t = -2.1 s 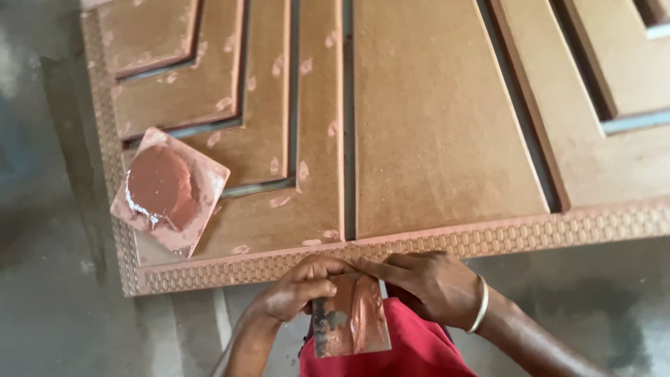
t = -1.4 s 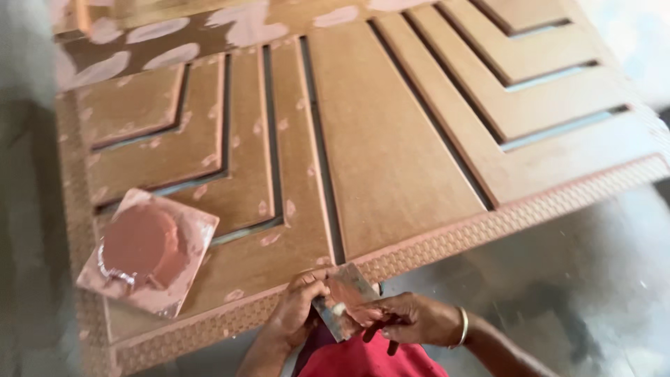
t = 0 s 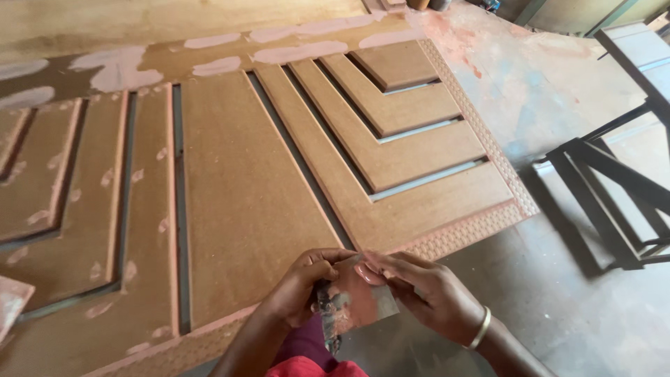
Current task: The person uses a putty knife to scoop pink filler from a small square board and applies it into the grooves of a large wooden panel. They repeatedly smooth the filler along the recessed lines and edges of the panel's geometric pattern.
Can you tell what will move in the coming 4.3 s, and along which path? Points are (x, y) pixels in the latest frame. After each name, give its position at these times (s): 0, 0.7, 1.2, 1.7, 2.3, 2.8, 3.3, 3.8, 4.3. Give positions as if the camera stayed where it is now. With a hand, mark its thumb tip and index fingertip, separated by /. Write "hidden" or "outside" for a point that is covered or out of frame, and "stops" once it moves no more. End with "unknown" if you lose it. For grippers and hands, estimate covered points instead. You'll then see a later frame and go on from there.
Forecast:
flat metal putty knife coated with pink filler: (356, 298) (285, 182) (296, 145) (291, 136) (288, 138) (270, 166) (279, 178) (280, 196) (304, 198)
left hand: (332, 269)/(364, 256) (270, 183)/(280, 172) (281, 154)/(281, 141) (278, 146)/(278, 133) (276, 149)/(275, 137) (257, 178)/(255, 164) (268, 191)/(269, 177) (266, 207)/(267, 194) (290, 194)/(297, 188)
right hand: (391, 288)/(370, 251) (326, 156)/(312, 163) (263, 76)/(253, 68) (271, 68)/(257, 68) (272, 73)/(254, 69) (318, 124)/(299, 129) (297, 103)/(282, 109) (334, 163)/(316, 161) (311, 175)/(288, 182)

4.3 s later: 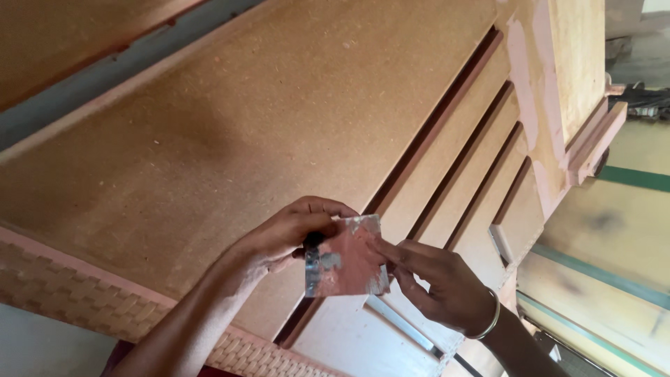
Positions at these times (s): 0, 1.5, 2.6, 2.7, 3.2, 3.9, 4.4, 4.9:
flat metal putty knife coated with pink filler: (345, 257) (279, 255) (226, 315) (218, 323) (242, 364) outside (410, 223) (423, 222)
left hand: (340, 228)/(353, 231) (251, 224)/(276, 210) (190, 298)/(216, 275) (180, 310)/(207, 284) (223, 351)/(241, 327) (352, 372)/(369, 369) (392, 201)/(411, 196) (404, 200)/(419, 193)
right hand: (398, 276)/(370, 238) (349, 309)/(337, 276) (320, 361)/(303, 310) (319, 367)/(298, 319) outside/(307, 359) outside (493, 192)/(485, 171) (518, 127)/(499, 102)

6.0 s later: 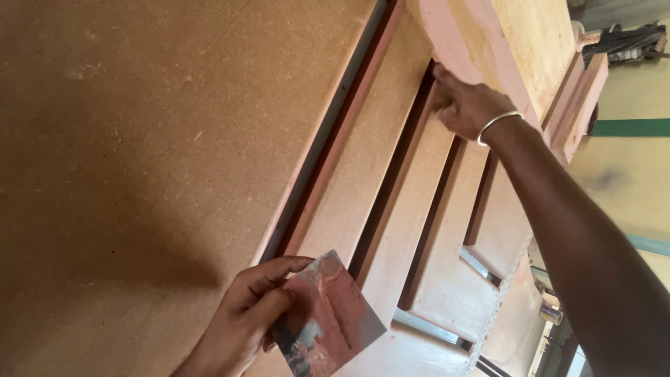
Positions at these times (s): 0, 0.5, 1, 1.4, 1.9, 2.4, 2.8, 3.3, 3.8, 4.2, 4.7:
flat metal putty knife coated with pink filler: (328, 316) (302, 352) outside outside outside outside outside outside outside outside (409, 325)
left hand: (288, 293)/(315, 272) (265, 327)/(293, 299) (252, 375)/(278, 344) outside/(259, 353) outside/(232, 362) outside/(244, 375) outside outside outside outside (379, 310)/(392, 287)
right hand: (446, 117)/(438, 76) (412, 212)/(396, 162) (424, 203)/(405, 156) (371, 344)/(348, 295) (393, 333)/(358, 294) outside outside/(326, 368) outside outside outside (481, 164)/(471, 140)

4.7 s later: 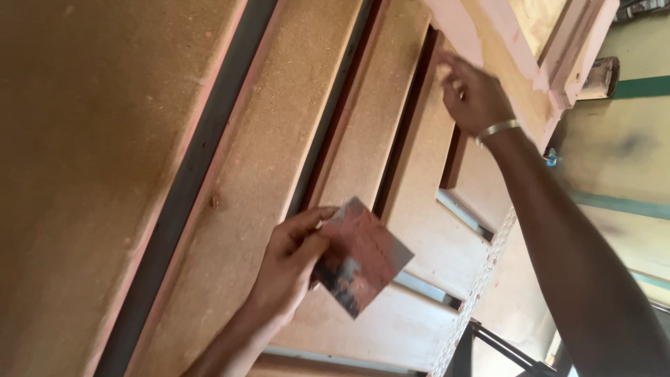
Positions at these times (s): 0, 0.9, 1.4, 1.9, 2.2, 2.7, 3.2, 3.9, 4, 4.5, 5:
flat metal putty knife coated with pink filler: (359, 256) (360, 280) (362, 282) (316, 317) (321, 333) (321, 339) (309, 346) outside outside outside outside
left hand: (324, 239)/(342, 217) (329, 258)/(346, 237) (327, 268)/(346, 244) (281, 308)/(301, 280) (284, 321)/(306, 292) (281, 336)/(295, 305) (271, 342)/(286, 317) outside outside outside outside
right hand: (451, 85)/(439, 59) (438, 131)/(418, 90) (445, 99)/(431, 52) (419, 201)/(396, 162) (438, 206)/(403, 178) (402, 271)/(379, 227) (402, 274)/(378, 234) outside outside outside outside

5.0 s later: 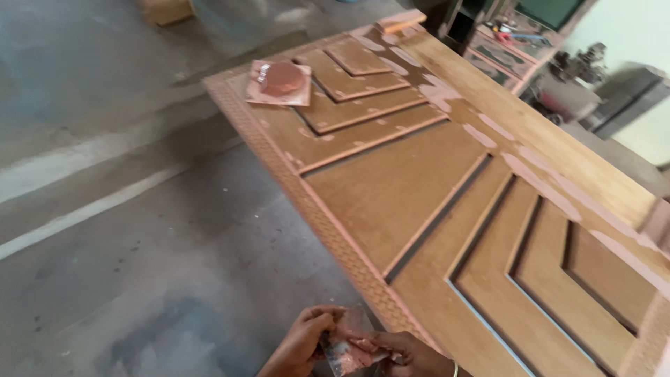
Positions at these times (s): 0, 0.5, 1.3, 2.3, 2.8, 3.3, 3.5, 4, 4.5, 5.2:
flat metal putty knife coated with pink filler: (351, 343) (272, 276) (279, 90) (274, 54) (276, 65) (307, 92) (286, 103) (266, 92) (261, 71) (272, 80)
left hand: (332, 317)/(344, 313) (249, 257)/(264, 245) (268, 98)/(271, 97) (250, 90)/(250, 73) (247, 92)/(252, 76) (248, 90)/(251, 75) (249, 90)/(251, 74) stops
right hand: (381, 368)/(355, 337) (298, 256)/(263, 222) (277, 95)/(280, 98) (274, 54)/(272, 53) (279, 62)/(278, 66) (304, 92)/(306, 94) (288, 99)/(291, 99) (267, 94)/(269, 90) (259, 76)/(260, 73) (275, 84)/(275, 81)

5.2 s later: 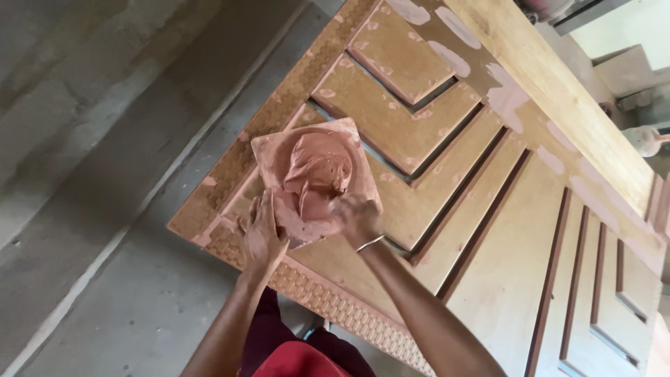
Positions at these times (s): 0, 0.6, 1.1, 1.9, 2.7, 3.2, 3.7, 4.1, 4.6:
flat metal putty knife coated with pink filler: (322, 206) (556, 361) outside (638, 358) (629, 326) (629, 325) (622, 323) (623, 328) (622, 344)
left hand: (279, 231)/(266, 193) outside outside (627, 341)/(633, 344) (612, 315)/(620, 310) (612, 313)/(619, 308) (606, 313)/(613, 307) (608, 317)/(614, 311) (608, 334)/(614, 328)
right hand: (335, 217)/(331, 209) outside/(553, 362) outside outside (635, 252)/(625, 247) (634, 253)/(621, 241) (636, 255)/(622, 242) (636, 281)/(616, 264) (645, 288)/(623, 276)

